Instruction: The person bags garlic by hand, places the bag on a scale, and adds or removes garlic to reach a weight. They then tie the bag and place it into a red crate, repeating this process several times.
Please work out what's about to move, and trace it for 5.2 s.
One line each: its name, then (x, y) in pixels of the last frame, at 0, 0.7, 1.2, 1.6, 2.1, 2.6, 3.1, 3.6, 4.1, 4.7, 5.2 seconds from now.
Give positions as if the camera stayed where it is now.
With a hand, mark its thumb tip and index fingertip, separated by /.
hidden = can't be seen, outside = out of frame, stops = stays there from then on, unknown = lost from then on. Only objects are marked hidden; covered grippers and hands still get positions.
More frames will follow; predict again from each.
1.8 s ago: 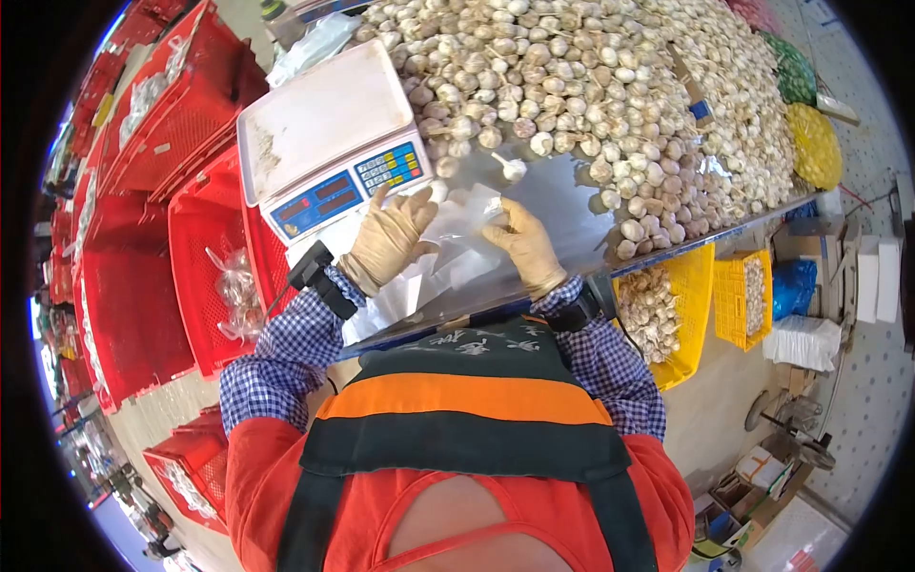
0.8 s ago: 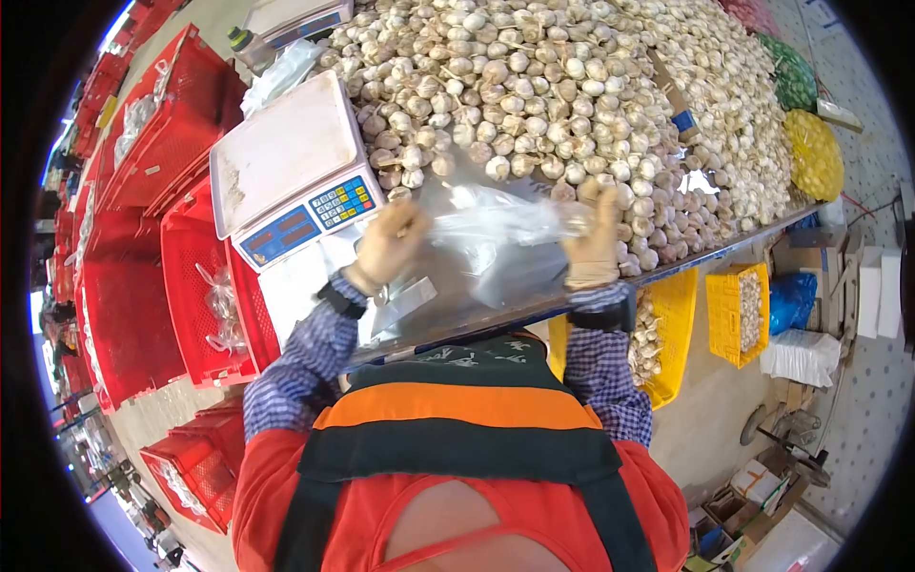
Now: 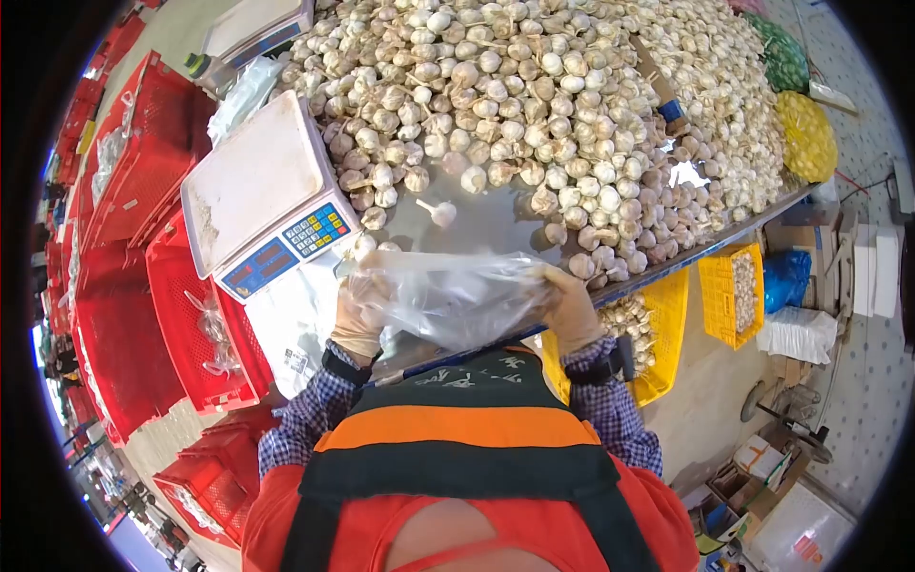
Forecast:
clear plastic bag for garlic: (457, 297) (488, 166) (447, 154) (238, 175) (249, 197) (234, 193) (241, 186) (224, 194) (197, 210) (202, 201) (216, 333)
garlic bulb: hidden hidden hidden hidden hidden (330, 178) (233, 172) (233, 172) (233, 172) hidden hidden
garlic bulb: hidden hidden hidden (362, 249) (362, 249) (362, 249) (362, 249) (263, 232) (219, 184) hidden hidden
left hand: (365, 273)/(385, 258) (452, 128)/(459, 130) (355, 121)/(375, 118) (151, 201)/(160, 186) (162, 229)/(168, 213) (166, 224)/(155, 223) (185, 231)/(176, 213) (167, 242)/(155, 237) (166, 229)/(133, 229) (138, 253)/(144, 245) (121, 337)/(124, 297)
right hand: (534, 278)/(532, 271) (550, 126)/(532, 123) (535, 129)/(517, 122) (300, 139)/(308, 143) (459, 182)/(487, 150) (293, 205)/(304, 176) (289, 225)/(288, 205) (264, 249)/(244, 220) (275, 210)/(272, 180) (276, 92)/(266, 92) (250, 191)/(252, 176)

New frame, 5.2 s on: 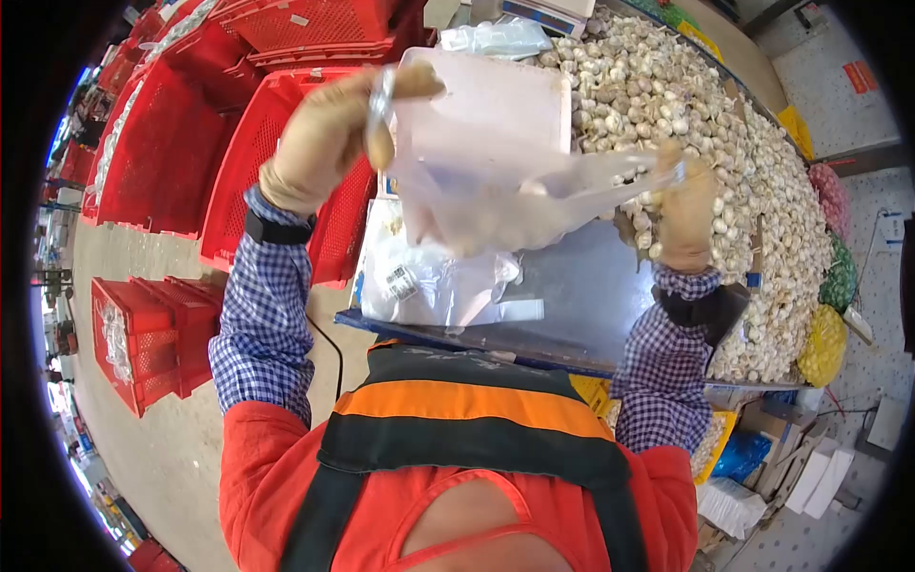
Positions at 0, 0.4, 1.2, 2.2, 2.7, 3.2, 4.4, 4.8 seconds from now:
clear plastic bag for garlic: (493, 207) (482, 268) (454, 265) (467, 281) (451, 262) (290, 191) stops
clear plastic bag for garlic: hidden hidden hidden hidden hidden (449, 270) (577, 276) (602, 312)
left hand: (380, 90)/(414, 67) (490, 242)/(495, 230) (438, 183)/(444, 188) (476, 274)/(485, 265) (364, 181)/(384, 184) (400, 226)/(397, 207) (487, 233)/(493, 223) (602, 278)/(612, 263)
right hand: (647, 159)/(644, 150) (515, 241)/(511, 224) (513, 302)/(510, 295) (467, 246)/(457, 226) (505, 275)/(495, 265) (488, 267)/(490, 265) (666, 302)/(654, 297) (650, 309)/(659, 308)

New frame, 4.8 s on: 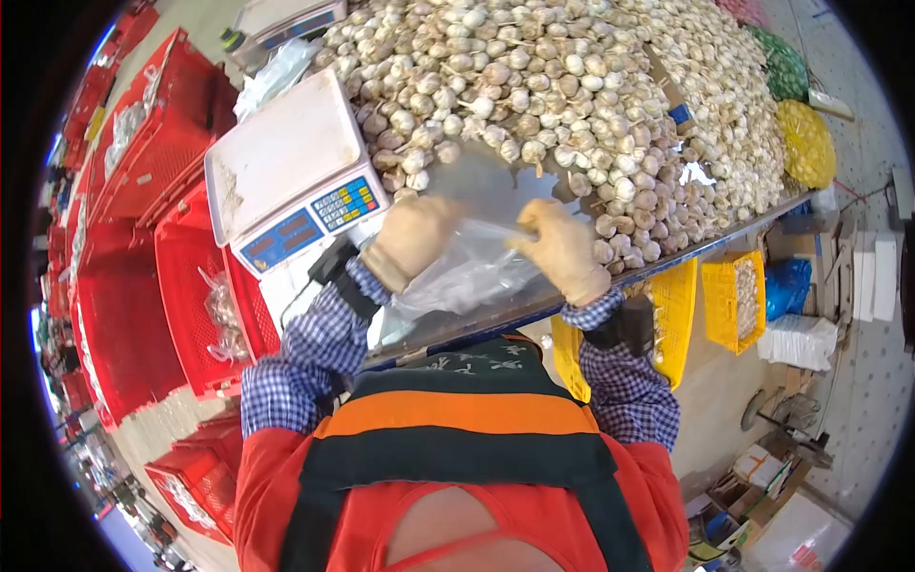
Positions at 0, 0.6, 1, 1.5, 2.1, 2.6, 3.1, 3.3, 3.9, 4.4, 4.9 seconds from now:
clear plastic bag for garlic: (465, 269) (525, 206) (529, 155) (512, 174) (529, 160) (530, 141) (325, 108) (289, 151) (298, 159) (283, 149) (249, 159)
left hand: (446, 233)/(450, 211) (484, 184)/(485, 168) (499, 102)/(506, 97) (497, 140)/(503, 129) (517, 125)/(515, 102) (528, 94)/(532, 97) (195, 127)/(211, 110) (192, 179)/(202, 170) (167, 203)/(170, 201) (196, 214)/(192, 203) (86, 251)/(90, 214)
right hand: (520, 231)/(533, 223) (577, 202)/(579, 189) (610, 123)/(588, 114) (569, 158)/(558, 152) (575, 121)/(562, 114) (563, 112)/(558, 103) (386, 42)/(374, 48) (324, 104)/(325, 104) (464, 287)/(454, 269) (245, 181)/(234, 144) (161, 140)/(187, 77)

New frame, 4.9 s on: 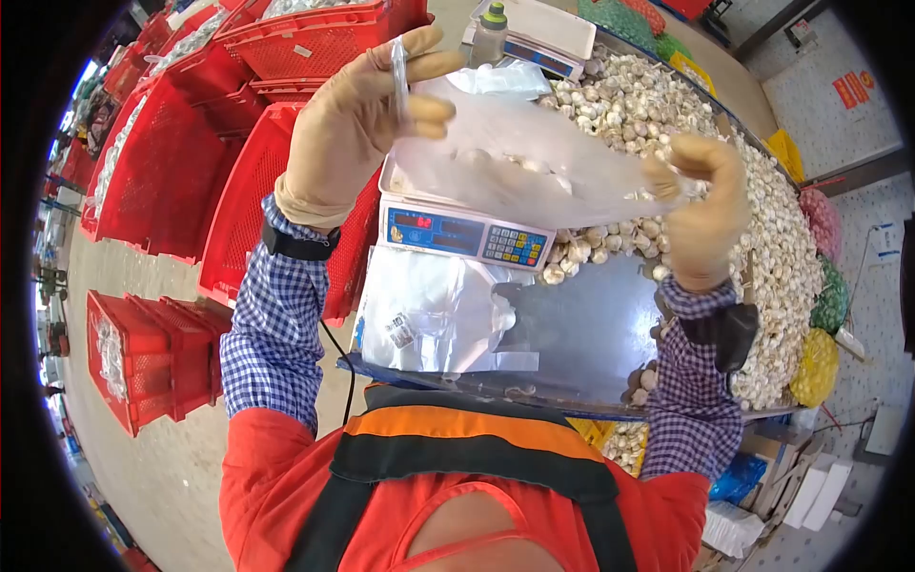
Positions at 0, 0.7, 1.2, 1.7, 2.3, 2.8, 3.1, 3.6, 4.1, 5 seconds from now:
clear plastic bag for garlic: (522, 164) (464, 321) (463, 318) (434, 311) (291, 231) stops
clear plastic bag for garlic: hidden hidden hidden hidden (454, 315) (456, 318) (443, 315) (491, 322) (618, 348) (616, 255)
left hand: (364, 64)/(420, 42) (475, 271)/(479, 284) (472, 330)/(482, 331) (357, 277)/(365, 249) (445, 313)/(446, 289) (439, 305)/(440, 301) (405, 306)/(414, 306) (509, 321)/(505, 309) (619, 371)/(645, 310) (587, 222)/(598, 221)
right hand: (651, 160)/(679, 138) (515, 324)/(502, 328) (492, 318)/(482, 303) (475, 354)/(465, 332) (482, 310)/(487, 310) (492, 303)/(496, 306) (484, 294)/(481, 310) (508, 301)/(503, 306) (640, 331)/(635, 332) (639, 255)/(643, 247)

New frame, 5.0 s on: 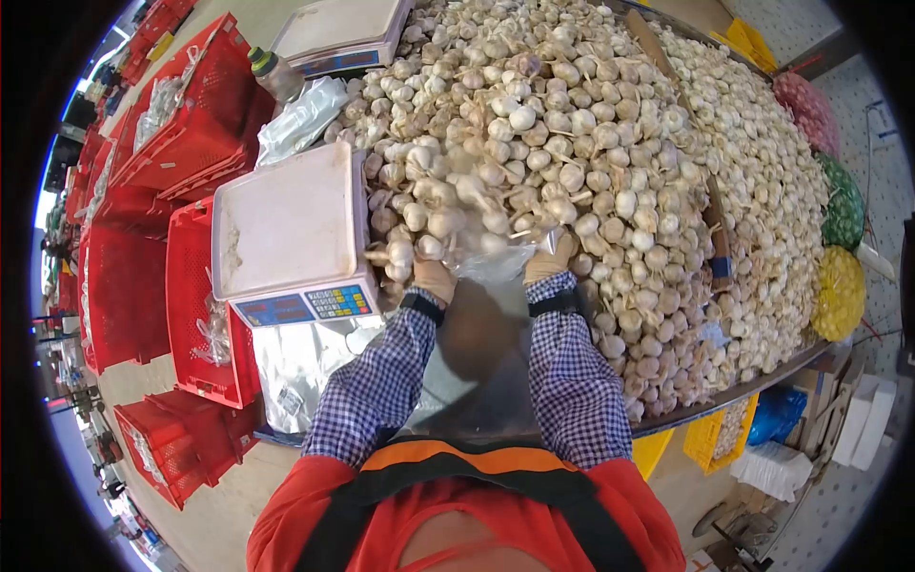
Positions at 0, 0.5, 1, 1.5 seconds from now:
clear plastic bag for garlic: (490, 255) (495, 261) (326, 242) (243, 246)
left hand: (426, 235)/(445, 225) (487, 221)/(489, 217) (216, 214)/(240, 187) (200, 260)/(203, 240)
right hand: (533, 239)/(540, 224) (536, 231)/(526, 224) (438, 202)/(427, 175) (296, 243)/(303, 198)

